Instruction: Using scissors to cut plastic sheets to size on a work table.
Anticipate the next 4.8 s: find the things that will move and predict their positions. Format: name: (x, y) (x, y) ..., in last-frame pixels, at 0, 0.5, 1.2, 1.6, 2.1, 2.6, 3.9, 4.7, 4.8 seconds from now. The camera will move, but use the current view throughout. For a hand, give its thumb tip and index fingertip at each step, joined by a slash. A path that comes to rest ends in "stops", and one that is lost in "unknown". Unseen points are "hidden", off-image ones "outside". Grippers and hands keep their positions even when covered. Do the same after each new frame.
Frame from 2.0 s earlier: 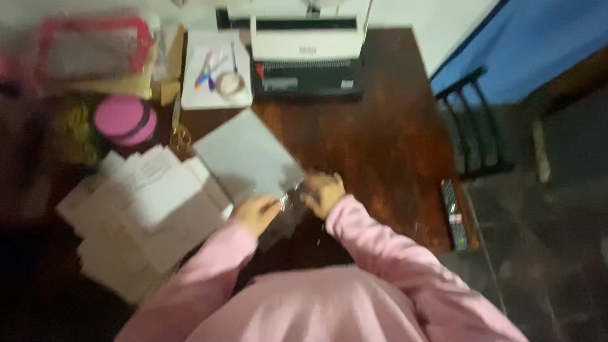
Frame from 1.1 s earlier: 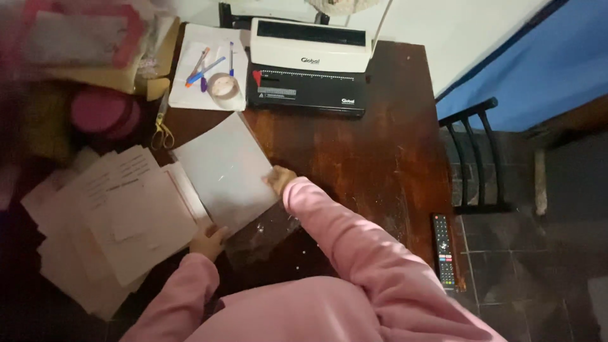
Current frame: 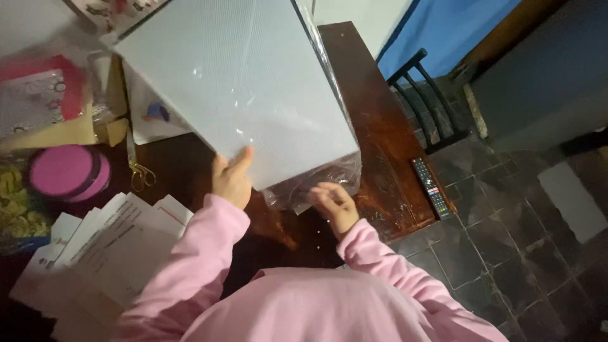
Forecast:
clear plastic bag: (242, 95) (244, 123) (301, 200) (308, 203) (332, 194) (319, 209) (276, 198) (288, 184) (288, 184)
stack of pale plastic sheets: (239, 87) (239, 119) (295, 195) (314, 204) (336, 197) (338, 207) (327, 168) (303, 178) (305, 177)
left hand: (248, 148)/(243, 148) (250, 187)/(249, 182) (289, 217)/(293, 215) (260, 211)/(250, 210) (258, 196)/(246, 192) (237, 174)/(242, 176) (287, 215)/(270, 192) (261, 216)/(255, 203) (266, 217)/(260, 204)
right hand: (321, 196)/(319, 186) (323, 188)/(315, 182) (326, 195)/(327, 187) (353, 207)/(357, 194) (379, 192)/(378, 178) (376, 187)/(374, 170) (371, 162)/(372, 149) (334, 161)/(338, 152) (337, 160)/(345, 152)

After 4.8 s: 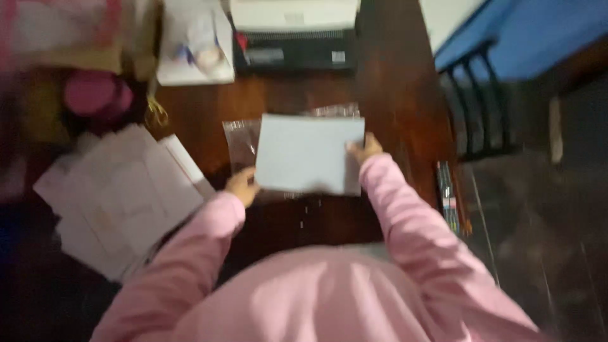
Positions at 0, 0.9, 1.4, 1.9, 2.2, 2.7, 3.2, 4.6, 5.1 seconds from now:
single translucent ribbed plastic sheet: hidden hidden (306, 152) (305, 148) (305, 140) (293, 117) (308, 163) (284, 178) (277, 182)
left hand: (260, 183)/(258, 169) (267, 169)/(260, 157) (264, 167)/(259, 161) (263, 162)/(255, 156) (265, 154)/(253, 141) (259, 145)/(270, 145) (281, 175)/(263, 152) (256, 165)/(257, 155) (252, 164)/(254, 159)
right hand: (346, 145)/(359, 138) (345, 159)/(363, 143) (354, 151)/(362, 147) (357, 147)/(363, 148) (364, 137)/(365, 136) (345, 137)/(379, 101) (316, 182)/(350, 112) (305, 174)/(319, 153) (301, 180)/(311, 158)

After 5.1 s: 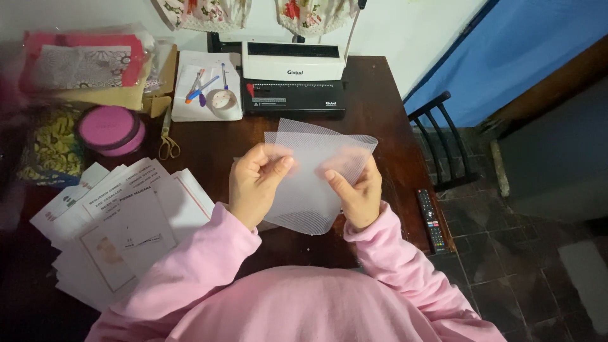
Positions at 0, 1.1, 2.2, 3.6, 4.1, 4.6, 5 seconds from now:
single translucent ribbed plastic sheet: (310, 176) (313, 182) (315, 186) (312, 183) (312, 186) (308, 188) (305, 191)
left hand: (290, 161)/(290, 157) (289, 168)/(289, 141) (290, 168)/(293, 152) (290, 163)/(294, 154) (289, 164)/(292, 153) (286, 164)/(287, 151) (282, 163)/(283, 151)

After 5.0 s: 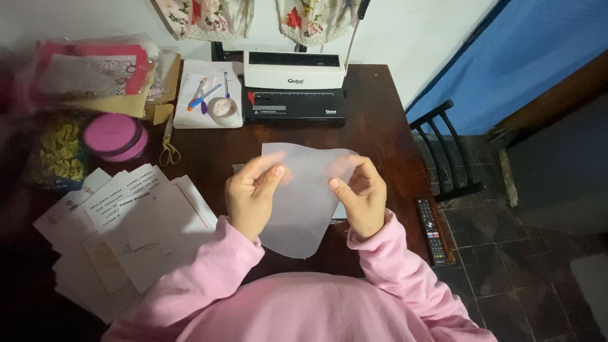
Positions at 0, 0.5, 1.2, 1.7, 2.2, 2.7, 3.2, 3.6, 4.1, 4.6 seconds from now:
single translucent ribbed plastic sheet: (302, 197) (306, 196) (308, 196) (302, 194) (296, 190) (292, 190) (290, 188) (287, 188) (280, 184) (278, 176)
left hand: (280, 169)/(281, 157) (285, 170)/(284, 154) (289, 167)/(288, 153) (282, 166)/(281, 153) (274, 163)/(273, 150) (269, 162)/(267, 149) (264, 160)/(262, 148) (259, 158)/(259, 146) (250, 156)/(249, 145) (246, 148)/(246, 138)
right hand: (331, 184)/(337, 162) (337, 176)/(341, 172) (346, 167)/(345, 161) (350, 157)/(343, 166) (336, 165)/(327, 167) (323, 176)/(318, 178) (320, 179)/(320, 188) (315, 185)/(315, 192) (306, 195)/(307, 198) (311, 189)/(314, 194)

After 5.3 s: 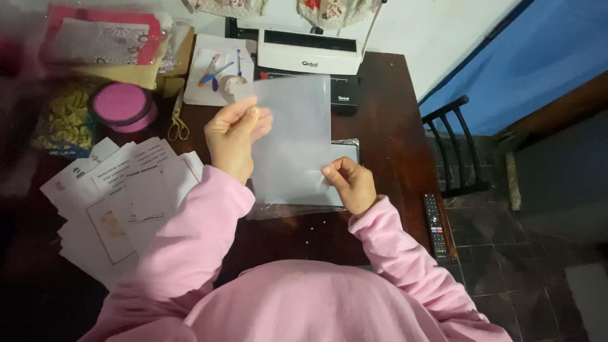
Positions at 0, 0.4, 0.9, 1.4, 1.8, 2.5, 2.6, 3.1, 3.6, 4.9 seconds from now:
single translucent ribbed plastic sheet: (290, 143) (278, 135) (279, 134) (274, 136) (278, 142) (288, 156) (286, 157) (256, 145) (274, 164) (278, 164)
left hand: (254, 110)/(256, 100) (242, 106)/(240, 96) (240, 109)/(239, 100) (235, 112)/(235, 102) (239, 115)/(237, 103) (253, 170)/(252, 163) (245, 172)/(244, 166) (204, 171)/(203, 166) (194, 138)/(188, 137) (287, 176)/(281, 168)
right hand: (326, 170)/(328, 173) (323, 177)/(325, 181) (317, 177)/(313, 175) (316, 174)/(327, 189) (317, 185)/(326, 195) (328, 154)/(295, 156) (341, 150)/(299, 154) (317, 152)/(320, 153) (322, 165)/(324, 166) unknown

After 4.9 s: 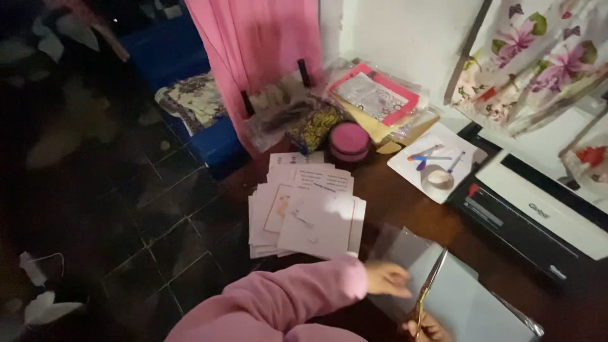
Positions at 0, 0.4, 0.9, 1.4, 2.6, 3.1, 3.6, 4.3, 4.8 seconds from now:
single translucent ribbed plastic sheet: (418, 280) (418, 280) (418, 280) (418, 280) (515, 292) (489, 288) (477, 338) (479, 302) (467, 288)
gold-handled scissors: hidden (457, 307) (439, 322) (436, 320) outside outside outside outside outside
left hand: (404, 294)/(402, 280) (339, 263)/(329, 252) (341, 296)/(337, 275) (336, 304)/(336, 283) (408, 282)/(426, 222) (396, 266)/(402, 190) (403, 277)/(453, 250) (441, 270)/(480, 261) (450, 230)/(497, 211)

